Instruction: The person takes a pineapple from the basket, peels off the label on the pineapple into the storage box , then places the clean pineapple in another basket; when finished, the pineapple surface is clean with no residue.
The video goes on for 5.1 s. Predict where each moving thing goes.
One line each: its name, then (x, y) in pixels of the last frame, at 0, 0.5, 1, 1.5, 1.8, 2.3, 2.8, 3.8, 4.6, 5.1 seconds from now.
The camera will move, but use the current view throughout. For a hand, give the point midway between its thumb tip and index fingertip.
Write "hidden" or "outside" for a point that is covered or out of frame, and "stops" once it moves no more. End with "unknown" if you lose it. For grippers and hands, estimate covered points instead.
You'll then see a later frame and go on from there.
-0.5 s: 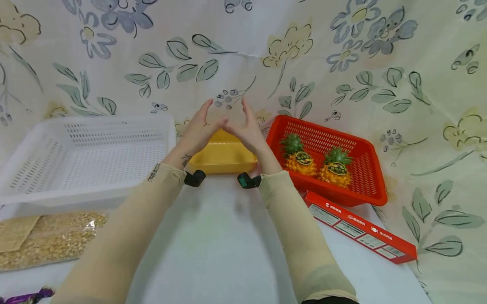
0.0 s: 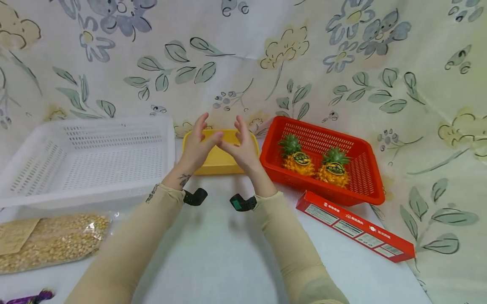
left hand: (213, 122) (209, 154) (196, 176) (181, 184) (175, 187) (159, 185) (150, 184) stops
right hand: (227, 127) (231, 147) (228, 154) (226, 159) (226, 160) (226, 160) (228, 160) (297, 119) (302, 145) (296, 153)

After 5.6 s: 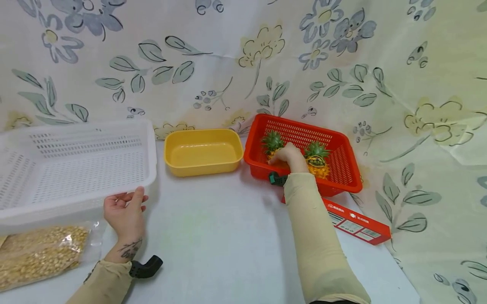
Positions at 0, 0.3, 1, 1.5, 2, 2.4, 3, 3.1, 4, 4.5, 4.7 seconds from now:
small pineapple: (277, 152) (277, 151) (277, 147) (275, 141) (243, 140) (223, 165) (215, 198) (214, 202) (214, 210) stops
oval pineapple label: hidden hidden hidden hidden (255, 136) (236, 159) (229, 192) (228, 195) (227, 201) stops
left hand: (131, 190) (132, 190) (131, 189) (131, 189) (131, 188) (131, 188) (131, 189) (130, 189) (158, 198) (179, 209) (180, 210)
right hand: (277, 155) (277, 154) (277, 149) (276, 137) (246, 140) (226, 166) (222, 200) (221, 203) (220, 209) (216, 210) (220, 203)

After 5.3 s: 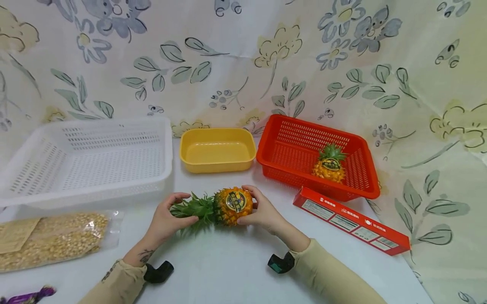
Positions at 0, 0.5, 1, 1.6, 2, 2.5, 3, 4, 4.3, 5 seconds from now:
small pineapple: (222, 208) (223, 199) stops
oval pineapple label: (237, 201) (237, 192) (237, 190) (236, 190) (236, 189) (236, 190) (235, 190) (243, 193) (248, 198) (236, 125)
left hand: (193, 208) (195, 201) stops
right hand: (239, 204) (239, 196) (240, 192) (235, 177) (233, 178) (233, 181) (231, 183) (248, 192) (258, 202) (242, 131)

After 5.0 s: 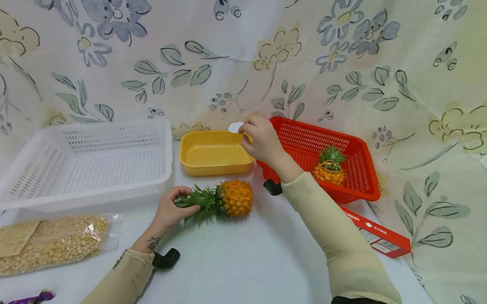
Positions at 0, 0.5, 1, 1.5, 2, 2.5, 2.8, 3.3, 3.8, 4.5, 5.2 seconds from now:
small pineapple: (224, 200) (223, 200) (223, 200) (224, 200) (223, 200) (223, 200) (223, 200) (224, 204) (222, 210) (213, 212) (211, 213)
oval pineapple label: (236, 127) (234, 134) (231, 148) (229, 163) stops
left hand: (194, 201) (194, 201) (194, 201) (194, 201) (194, 201) (195, 201) (195, 201) (196, 200) (203, 204) (216, 219) (214, 220)
right hand: (242, 134) (237, 136) (239, 144) (234, 142) (234, 166) (232, 191) (233, 194) (235, 200) (231, 208) (218, 213) (252, 179)

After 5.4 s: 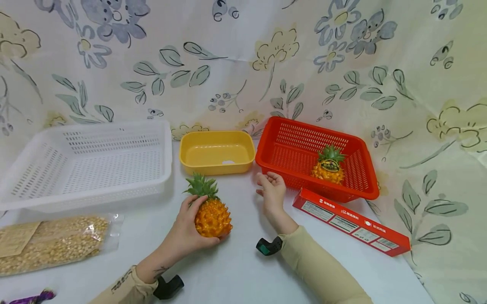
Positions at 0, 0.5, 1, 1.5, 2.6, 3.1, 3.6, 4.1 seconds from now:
small pineapple: (210, 212) (209, 214) (206, 217) (205, 219) (157, 143) (141, 149) (134, 166) (134, 166)
left hand: (213, 220) (213, 222) (210, 230) (208, 233) (160, 150) (144, 151) (152, 147) (165, 138)
right hand: (262, 173) (271, 168) stops

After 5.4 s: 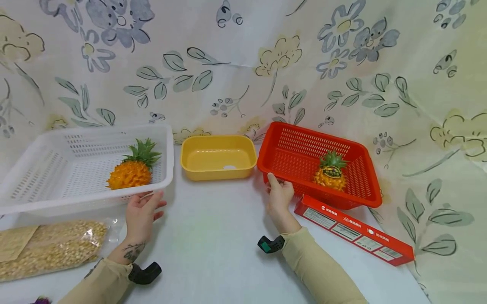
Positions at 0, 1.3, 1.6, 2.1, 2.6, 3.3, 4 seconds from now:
right hand: (273, 173) (259, 166) (282, 142) (312, 143) (317, 162) (321, 172) (320, 171)

